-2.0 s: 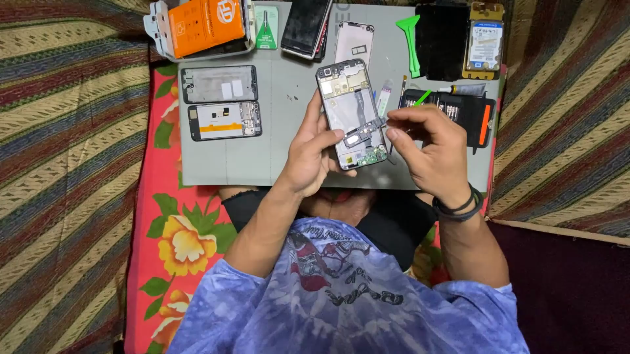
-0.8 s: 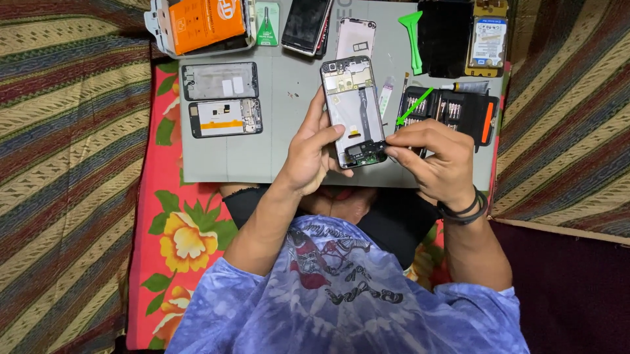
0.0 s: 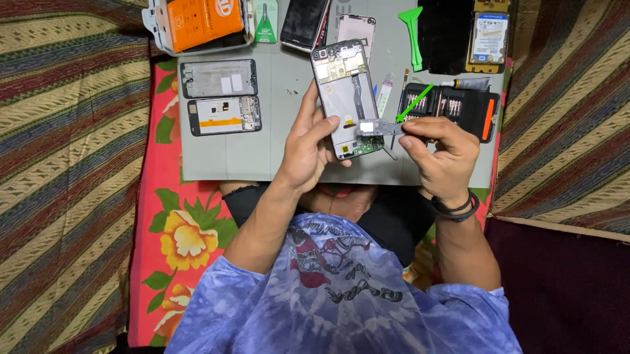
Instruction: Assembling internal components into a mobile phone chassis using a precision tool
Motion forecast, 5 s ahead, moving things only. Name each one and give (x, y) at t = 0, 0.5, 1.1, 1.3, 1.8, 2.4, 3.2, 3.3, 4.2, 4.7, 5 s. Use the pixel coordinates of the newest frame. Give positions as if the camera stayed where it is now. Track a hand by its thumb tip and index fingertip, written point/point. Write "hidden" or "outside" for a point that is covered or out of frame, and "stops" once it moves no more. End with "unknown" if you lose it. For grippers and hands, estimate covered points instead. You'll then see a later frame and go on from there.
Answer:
open phone chassis with circuit board: (348, 99) (349, 99) (350, 96) (349, 96) (349, 96) (349, 97) (349, 96) (348, 96) (348, 95) (361, 90) (366, 86)
black speaker module: (380, 128) (379, 130) (362, 146) (360, 146) (361, 146) (379, 125) (360, 144) (359, 144) (360, 143) (363, 141) (363, 138)
left hand: (334, 119)/(319, 76) (335, 126)/(324, 81) (336, 136)/(326, 80) (336, 135)/(326, 79) (335, 136)/(326, 80) (335, 137)/(326, 82) (335, 136)/(328, 86) (336, 137)/(327, 86) (346, 146)/(327, 87) (351, 146)/(335, 95) (347, 145)/(335, 106)
right hand: (401, 134)/(407, 127) (404, 135)/(409, 127) (384, 148)/(387, 140) (383, 148)/(385, 139) (384, 146)/(386, 134) (401, 131)/(406, 116) (382, 146)/(383, 135) (381, 146)/(384, 135) (382, 141)/(383, 118) (378, 142)/(379, 130) (378, 141)/(381, 129)

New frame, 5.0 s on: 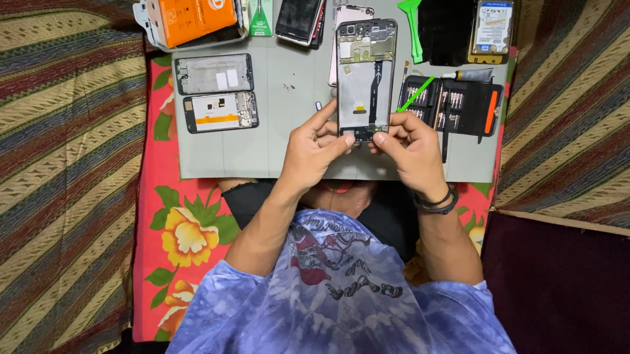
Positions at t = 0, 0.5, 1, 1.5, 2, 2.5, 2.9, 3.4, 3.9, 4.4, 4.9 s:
right hand: (379, 137)/(381, 125) (376, 137)/(379, 123) (389, 132)/(378, 122) (379, 137)/(377, 124) (374, 138)/(378, 127) (368, 136)/(373, 128) (367, 137)/(372, 125) (366, 137)/(371, 126) (365, 139)/(370, 129) (364, 139)/(366, 130) (367, 138)/(368, 135)

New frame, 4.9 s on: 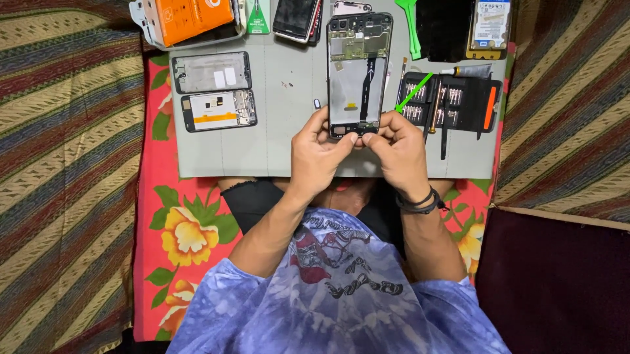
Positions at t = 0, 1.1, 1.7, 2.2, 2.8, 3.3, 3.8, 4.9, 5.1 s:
open phone chassis with circuit board: (358, 76) (357, 78) (357, 78) (358, 80) (359, 81) (358, 79) (338, 92) (307, 92) (302, 93)
black speaker module: (353, 129) (353, 132) (354, 132) (357, 135) (356, 136) (355, 134) (345, 142) (320, 134) (316, 134)
left hand: (353, 138)/(339, 105) (352, 138)/(345, 110) (354, 138)/(345, 109) (348, 133)/(346, 111) (355, 133)/(349, 115) (355, 132)/(348, 115) (342, 137)/(341, 111) (314, 129)/(311, 98) (310, 128)/(306, 97)
right hand: (365, 136)/(366, 133) (372, 135)/(365, 135) (376, 136)/(368, 139) (379, 136)/(369, 134) (376, 139)/(368, 134) (375, 137)/(365, 134) (362, 142)/(352, 143) (379, 139)/(386, 136) (384, 136)/(387, 132)

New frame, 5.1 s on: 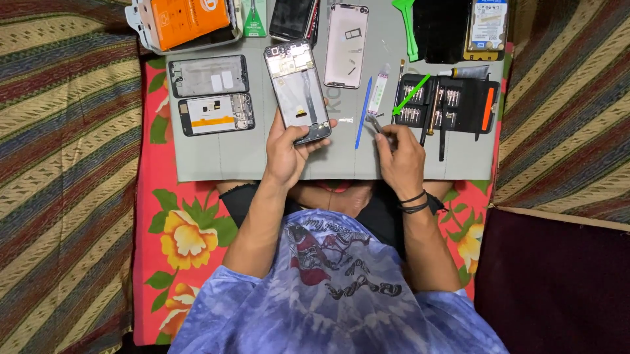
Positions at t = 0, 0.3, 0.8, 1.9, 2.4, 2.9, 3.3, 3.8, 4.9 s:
metal tweezers: (378, 129) (375, 131) (365, 136) (362, 132) (363, 132) (363, 129) (363, 129) (363, 128) (358, 128)
left hand: (306, 128)/(302, 97) (305, 129)/(302, 100) (315, 132)/(308, 101) (310, 131)/(304, 100) (310, 131)/(304, 103) (310, 130)/(304, 102) (310, 131)/(304, 105) (310, 129)/(304, 106) (309, 127)/(305, 110)
right hand: (380, 136)/(384, 131) (380, 141)/(379, 131) (369, 142)/(370, 134) (366, 138)/(365, 132) (367, 137)/(368, 130) (368, 134)/(367, 129) (368, 134)/(368, 129) (369, 133)/(369, 129) (361, 133)/(363, 129)

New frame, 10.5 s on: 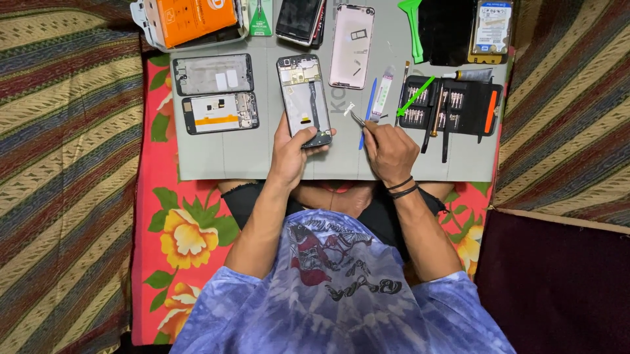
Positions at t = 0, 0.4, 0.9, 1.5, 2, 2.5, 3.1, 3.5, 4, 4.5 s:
right hand: (366, 128)/(366, 126) (365, 128)/(367, 126) (363, 125)/(364, 122) (362, 121)/(363, 121) (367, 125)/(367, 120) (366, 119)/(368, 113) (364, 118)/(364, 115) (366, 117)/(366, 116) (365, 116)/(365, 118) (371, 114)/(372, 116)

